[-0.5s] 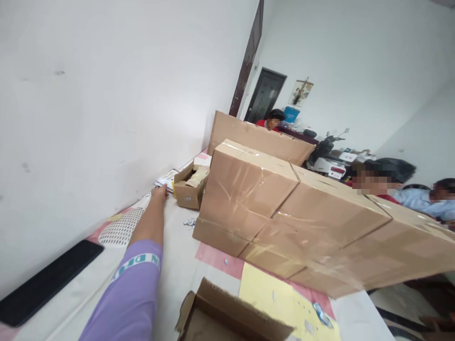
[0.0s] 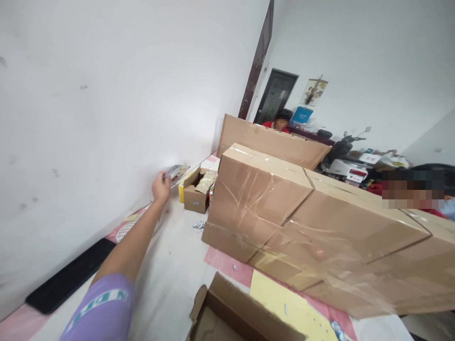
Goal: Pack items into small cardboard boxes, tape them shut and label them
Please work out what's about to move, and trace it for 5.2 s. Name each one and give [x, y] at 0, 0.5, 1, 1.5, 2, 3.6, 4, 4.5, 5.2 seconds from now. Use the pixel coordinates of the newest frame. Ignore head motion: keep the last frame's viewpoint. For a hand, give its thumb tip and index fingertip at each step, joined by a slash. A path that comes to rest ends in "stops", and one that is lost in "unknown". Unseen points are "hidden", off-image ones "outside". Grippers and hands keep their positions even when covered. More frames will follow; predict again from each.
small cardboard box: [238, 317] outside outside outside outside outside outside outside outside
bunch of white Super Meal pouches: [176, 173] [178, 278] outside outside outside outside outside outside hidden
left hand: [171, 175]/[168, 173] [147, 299]/[148, 255] outside outside outside unknown

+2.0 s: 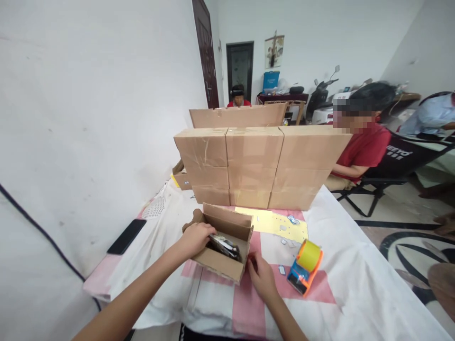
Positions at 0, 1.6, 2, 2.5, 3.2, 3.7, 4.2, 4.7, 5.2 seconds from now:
small cardboard box: [223, 246] [220, 248] [221, 244] [223, 242] [228, 250] [229, 253] [229, 254] [229, 262] [232, 263]
right hand: [251, 261]/[247, 261] [250, 263]/[247, 263] [250, 261]/[248, 261] [252, 258]/[249, 249] [254, 268]/[256, 246] [259, 270]/[257, 247] [253, 241]/[262, 218] [248, 246]/[242, 242] [287, 261]/[285, 248]

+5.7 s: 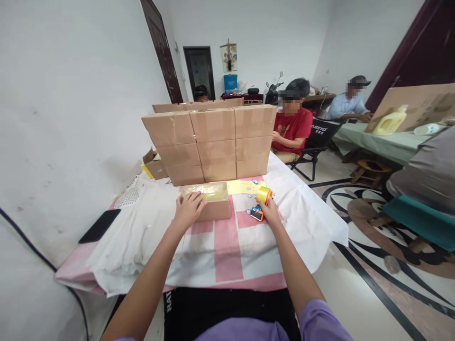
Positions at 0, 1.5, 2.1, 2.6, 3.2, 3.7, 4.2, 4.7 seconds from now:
orange and blue tape dispenser with yellow roll: [261, 204] [252, 209] [261, 214] [248, 232] [260, 220] [259, 230] [258, 239] [270, 252]
strip of clear tape: hidden hidden hidden hidden hidden [252, 252] [247, 276] [258, 280]
left hand: [204, 201]/[206, 195] [244, 255]/[245, 261] [245, 266]/[239, 277] [245, 231]/[239, 194] [248, 244]/[247, 232] [252, 260]/[247, 264] [245, 270]/[245, 283] [253, 271]/[249, 282]
right hand: [258, 198]/[261, 199] [268, 201]/[261, 210] [280, 207]/[269, 214] [263, 220]/[247, 221] [275, 210]/[261, 210] unknown

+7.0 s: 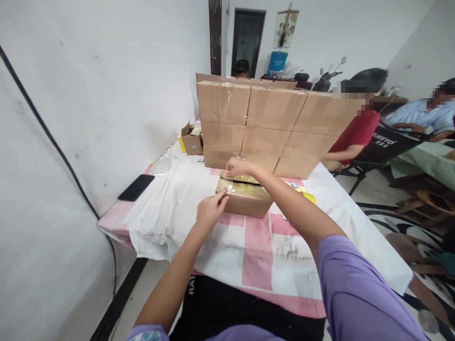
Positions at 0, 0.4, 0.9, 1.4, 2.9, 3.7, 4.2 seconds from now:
small white label sticker: hidden hidden [293, 184] [293, 184] [303, 185] [292, 185] [267, 198]
left hand: [225, 199]/[226, 189] [224, 202]/[224, 190] [226, 203]/[222, 191] [226, 204]/[220, 191] [225, 205]/[216, 191] unknown
right hand: [227, 176]/[229, 176] [257, 162]/[259, 159] [299, 185]/[299, 186] [294, 185]/[294, 184] [302, 185]/[305, 184] [295, 186]/[295, 188] [271, 200]/[269, 198]

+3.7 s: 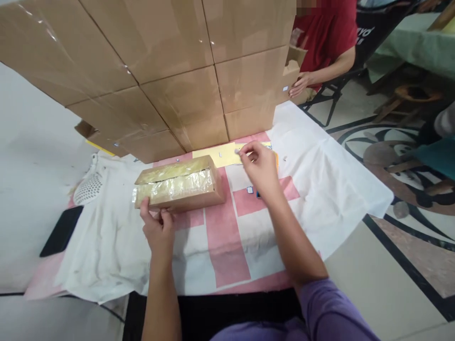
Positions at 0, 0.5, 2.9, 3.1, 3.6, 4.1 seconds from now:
small white label sticker: [237, 152] [218, 178] [217, 176] [217, 174] [215, 171] [212, 171]
right hand: [241, 152]/[241, 155] [223, 179]/[219, 178] [221, 180]/[218, 173] [220, 176]/[219, 172] [217, 172]/[216, 169] [215, 173]/[213, 178]

